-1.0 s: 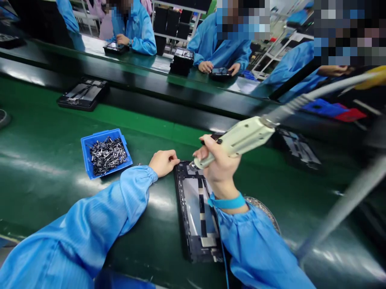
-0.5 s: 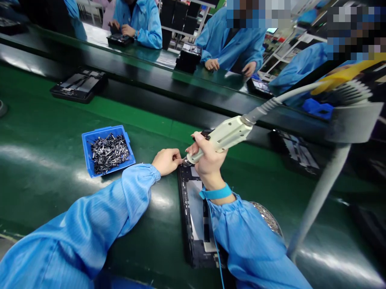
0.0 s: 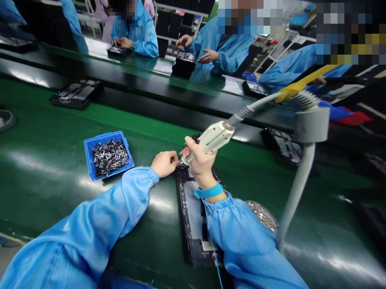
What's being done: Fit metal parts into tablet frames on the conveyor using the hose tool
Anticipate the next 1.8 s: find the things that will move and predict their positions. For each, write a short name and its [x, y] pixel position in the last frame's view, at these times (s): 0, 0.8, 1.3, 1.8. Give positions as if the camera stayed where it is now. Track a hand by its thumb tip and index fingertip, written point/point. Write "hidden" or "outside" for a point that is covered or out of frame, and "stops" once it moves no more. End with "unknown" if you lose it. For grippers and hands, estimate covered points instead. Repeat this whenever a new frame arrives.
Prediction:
cream electric screwdriver with hose: [209, 141] outside outside outside
black tablet frame with silver battery: [196, 215] [214, 149] [208, 123] [208, 123]
left hand: [177, 163]/[177, 166] [186, 167]/[196, 156] [157, 133]/[155, 135] [137, 168]/[136, 171]
right hand: [186, 137]/[189, 148] outside/[359, 229] unknown

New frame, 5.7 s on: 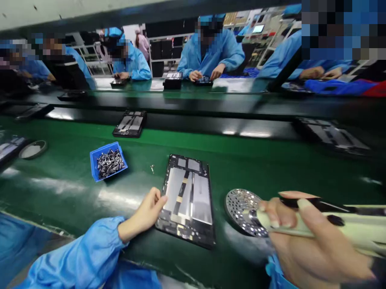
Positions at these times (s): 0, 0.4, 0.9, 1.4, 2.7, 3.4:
cream electric screwdriver with hose: hidden [254, 220] [230, 238] [226, 240] [323, 210] [292, 216]
small metal bracket: [152, 169] [152, 169] [151, 172] [198, 210] [185, 163] [168, 160]
left hand: [169, 193]/[158, 199] [154, 165]/[153, 164] [156, 164]/[158, 163] [204, 212]/[206, 215] [179, 163]/[174, 163] [169, 161]/[167, 164]

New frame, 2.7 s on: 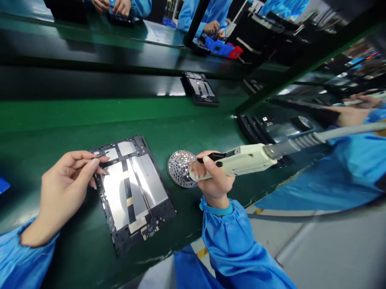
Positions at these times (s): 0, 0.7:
cream electric screwdriver with hose: [235, 162] [220, 179]
small metal bracket: [103, 163] [81, 159]
left hand: [101, 158]/[95, 159] [92, 154]/[91, 159]
right hand: [205, 158]/[200, 158] [213, 169]/[211, 168]

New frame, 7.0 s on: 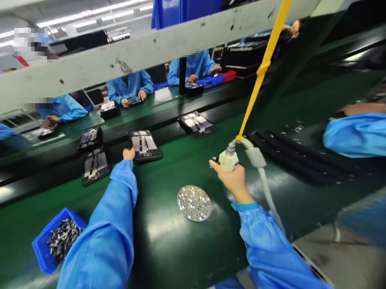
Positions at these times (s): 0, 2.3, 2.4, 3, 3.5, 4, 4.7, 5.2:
cream electric screwdriver with hose: [228, 161] [197, 184] [199, 190] [153, 249] [153, 249] [196, 208] [199, 183] [197, 184]
black tablet frame with silver battery: [144, 145] [151, 218] stops
small metal bracket: hidden hidden hidden hidden [144, 215] [164, 214] [137, 198] [130, 191]
right hand: [209, 161]/[214, 160] [187, 181]/[185, 182] [191, 187]/[184, 186] [154, 253]/[145, 240] [151, 254]/[145, 245] [193, 209]/[180, 204] [189, 181]/[185, 182] [188, 182]/[185, 183]

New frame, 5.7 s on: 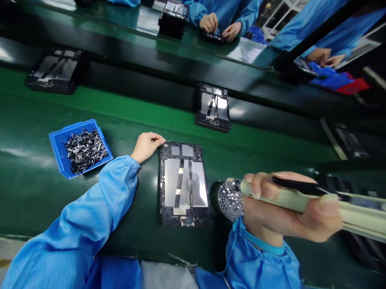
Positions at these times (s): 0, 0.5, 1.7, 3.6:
cream electric screwdriver with hose: [320, 205] [200, 114] [262, 126] [321, 206]
black tablet frame with silver battery: [213, 107] [213, 107] [213, 107] [174, 101]
left hand: [163, 140]/[164, 142] [164, 141]/[166, 143] [158, 141]/[158, 142] [173, 105]/[168, 106]
right hand: [325, 202]/[277, 178] [178, 107]/[172, 117] [236, 113]/[209, 114] [297, 187]/[282, 183]

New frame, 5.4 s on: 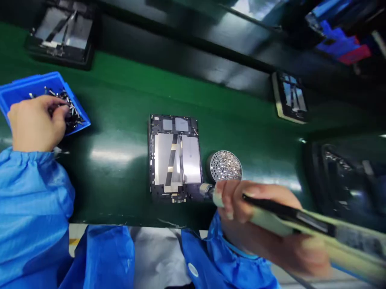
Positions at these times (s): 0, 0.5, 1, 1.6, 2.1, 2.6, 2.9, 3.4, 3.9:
cream electric screwdriver with hose: [305, 231] [244, 232] [249, 239] [294, 188] [317, 162] [305, 158] [299, 160] [312, 158] [208, 68]
small metal bracket: hidden hidden [175, 147] [188, 169] [180, 140] [158, 113] [158, 112] [157, 116] [159, 118]
right hand: [311, 231]/[251, 191] [239, 238]/[202, 202] [229, 242]/[199, 211] unknown

